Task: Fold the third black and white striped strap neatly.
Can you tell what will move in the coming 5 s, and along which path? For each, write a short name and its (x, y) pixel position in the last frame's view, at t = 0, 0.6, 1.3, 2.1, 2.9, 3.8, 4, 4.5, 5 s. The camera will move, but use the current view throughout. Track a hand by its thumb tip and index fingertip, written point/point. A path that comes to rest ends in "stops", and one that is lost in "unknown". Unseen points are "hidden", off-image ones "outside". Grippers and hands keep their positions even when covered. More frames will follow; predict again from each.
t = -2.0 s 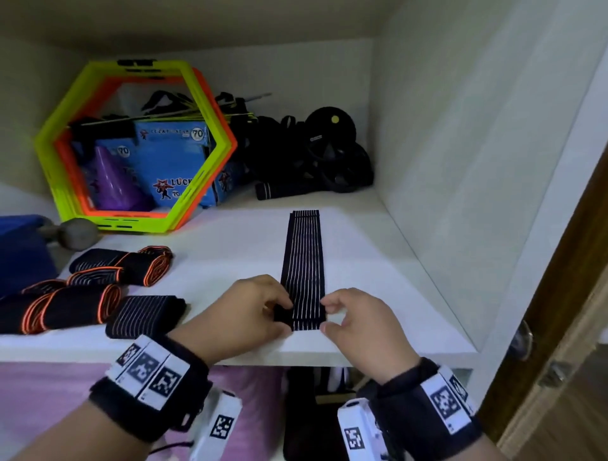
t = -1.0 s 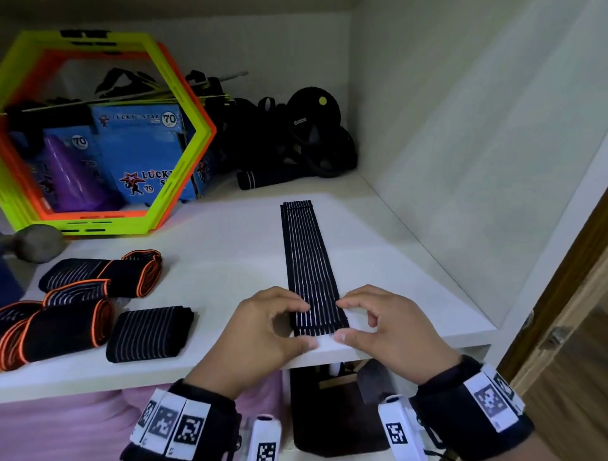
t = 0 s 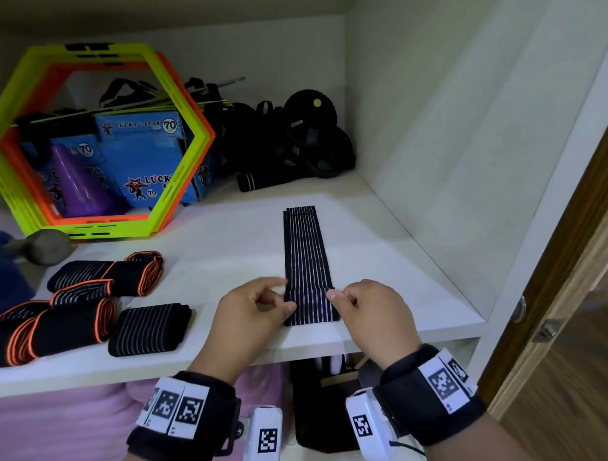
black and white striped strap: (308, 268) (307, 270) (310, 271) (307, 270) (303, 273) (298, 285) (296, 286) (308, 295) (306, 291)
left hand: (292, 304)/(290, 286) (290, 307)/(296, 303) (292, 301)/(280, 328) (291, 301)/(286, 313) (298, 299)/(292, 283) (293, 294)/(273, 309) (295, 300)/(285, 295) (305, 320)/(297, 310) (288, 294)/(272, 332)
right hand: (331, 288)/(356, 318) (324, 319)/(323, 293) (330, 291)/(344, 314) (332, 298)/(336, 309) (320, 293)/(323, 283) (320, 291)/(338, 295) (318, 292)/(324, 282) (326, 336)/(325, 292) (323, 292)/(348, 312)

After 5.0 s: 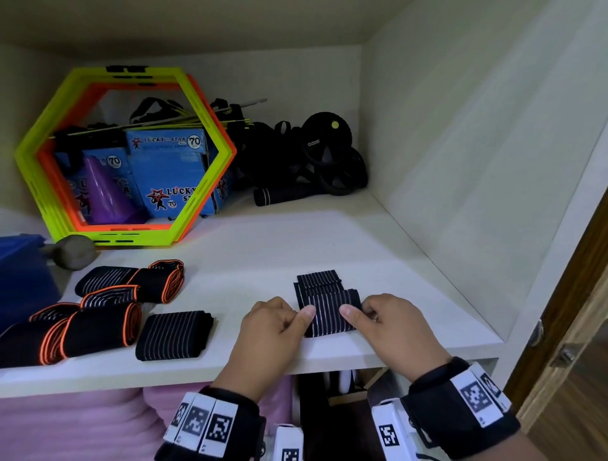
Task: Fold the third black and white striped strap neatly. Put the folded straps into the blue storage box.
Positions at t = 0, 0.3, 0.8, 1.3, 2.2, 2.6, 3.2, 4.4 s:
black and white striped strap: (327, 304) (321, 304) (319, 307) (327, 321) (333, 324) (301, 328) (216, 289) hidden
black and white striped strap: (174, 335) (174, 335) (174, 335) (174, 335) (174, 335) (200, 325) (189, 334) (143, 305)
blue plastic storage box: (25, 278) (25, 278) (25, 278) (25, 278) (25, 278) (25, 278) (25, 278) outside
left hand: (310, 306)/(293, 344) (311, 308)/(297, 319) (318, 328)/(309, 311) (302, 303)/(296, 300) (324, 345)/(319, 292) (225, 323)/(222, 311) (179, 340)/(185, 325) outside
right hand: (344, 306)/(367, 327) (342, 302)/(349, 291) (340, 314)/(346, 314) (348, 302)/(351, 293) (355, 335)/(341, 322) (319, 329)/(327, 313) (226, 294)/(232, 276) (140, 311)/(141, 283)

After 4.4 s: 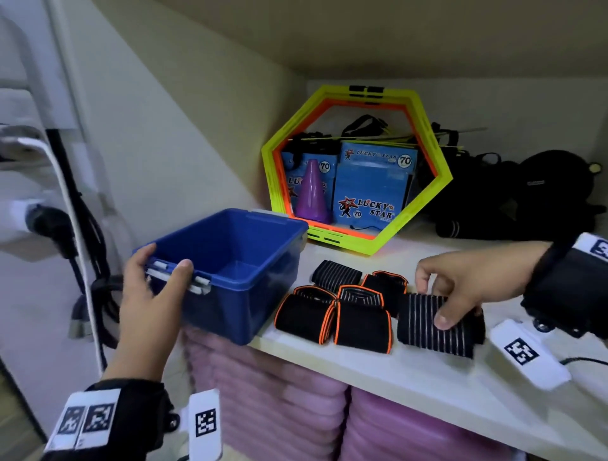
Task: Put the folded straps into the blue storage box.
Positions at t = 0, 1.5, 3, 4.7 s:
black and white striped strap: (439, 324) (219, 276) (205, 289) (205, 289)
black and white striped strap: (335, 276) (335, 276) (335, 275) (219, 267)
blue plastic storage box: (228, 271) (170, 247) (243, 258) (183, 242)
left hand: (183, 260)/(156, 242) (189, 274)/(150, 235) (188, 267)/(156, 239) (189, 274)/(155, 241)
right hand: (437, 330)/(422, 298) (208, 272)/(212, 274) (332, 283)/(345, 270) (231, 263)/(237, 257)

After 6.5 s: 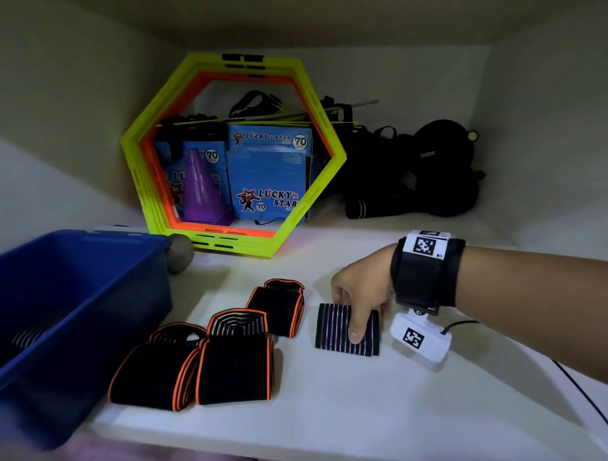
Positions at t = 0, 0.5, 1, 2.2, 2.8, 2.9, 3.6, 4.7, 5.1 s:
black strap with orange edges: (276, 308) (276, 308) (276, 308) (276, 308) (276, 308) (276, 308) (280, 308) (99, 221) outside
blue plastic storage box: hidden hidden hidden outside outside outside (20, 340) (22, 340) (12, 354)

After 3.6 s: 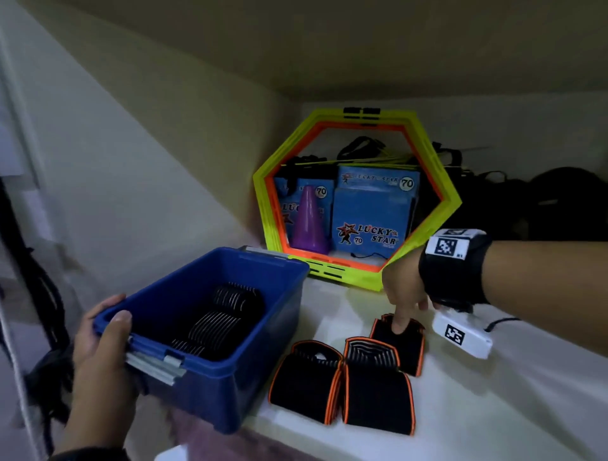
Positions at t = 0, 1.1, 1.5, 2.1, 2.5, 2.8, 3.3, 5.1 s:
black strap with orange edges: (400, 344) (283, 247) (190, 304) (176, 336) stops
black strap with orange edges: (377, 392) (377, 392) (377, 392) (377, 392) (377, 392) (377, 392) (377, 397) (228, 347)
left hand: (116, 314)/(120, 296) (124, 312)/(125, 294) (133, 312)/(125, 297) (130, 321)/(127, 298) (127, 317)/(126, 297) stops
right hand: (389, 333)/(409, 310) (284, 252)/(301, 237) (186, 304)/(214, 281) (154, 341)/(182, 321) (187, 293)/(210, 280) (273, 278)/(287, 270) (382, 404)/(371, 382) unknown

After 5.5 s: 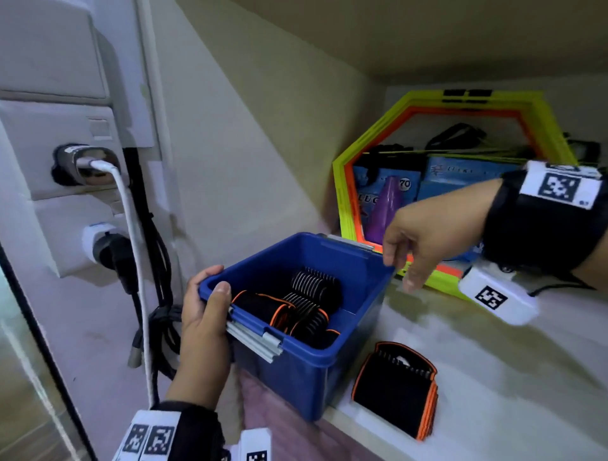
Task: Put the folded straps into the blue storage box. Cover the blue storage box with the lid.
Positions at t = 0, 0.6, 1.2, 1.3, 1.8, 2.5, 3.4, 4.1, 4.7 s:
black and white striped strap: (314, 286) (314, 286) (314, 286) (314, 286) (314, 286) (314, 286) (566, 379) outside hidden
black strap with orange edges: (263, 309) (263, 309) (263, 309) (263, 309) (263, 309) (263, 309) (508, 418) outside hidden
black strap with orange edges: (395, 390) (396, 394) (352, 242) (342, 263) (344, 312) (344, 312) (564, 418) hidden hidden
blue plastic storage box: (299, 318) (299, 316) (298, 319) (297, 319) (292, 319) (311, 328) (579, 454) outside outside
left hand: (224, 287)/(225, 268) (222, 285)/(222, 265) (222, 288)/(224, 265) (222, 288)/(223, 264) (222, 287)/(225, 268) (233, 284)/(230, 266) (452, 368)/(429, 348) (524, 307)/(532, 313) unknown
right hand: (397, 296)/(386, 270) (396, 410)/(400, 387) (379, 264)/(348, 235) (372, 273)/(340, 250) (353, 285)/(321, 270) (388, 270)/(370, 256) outside outside unknown

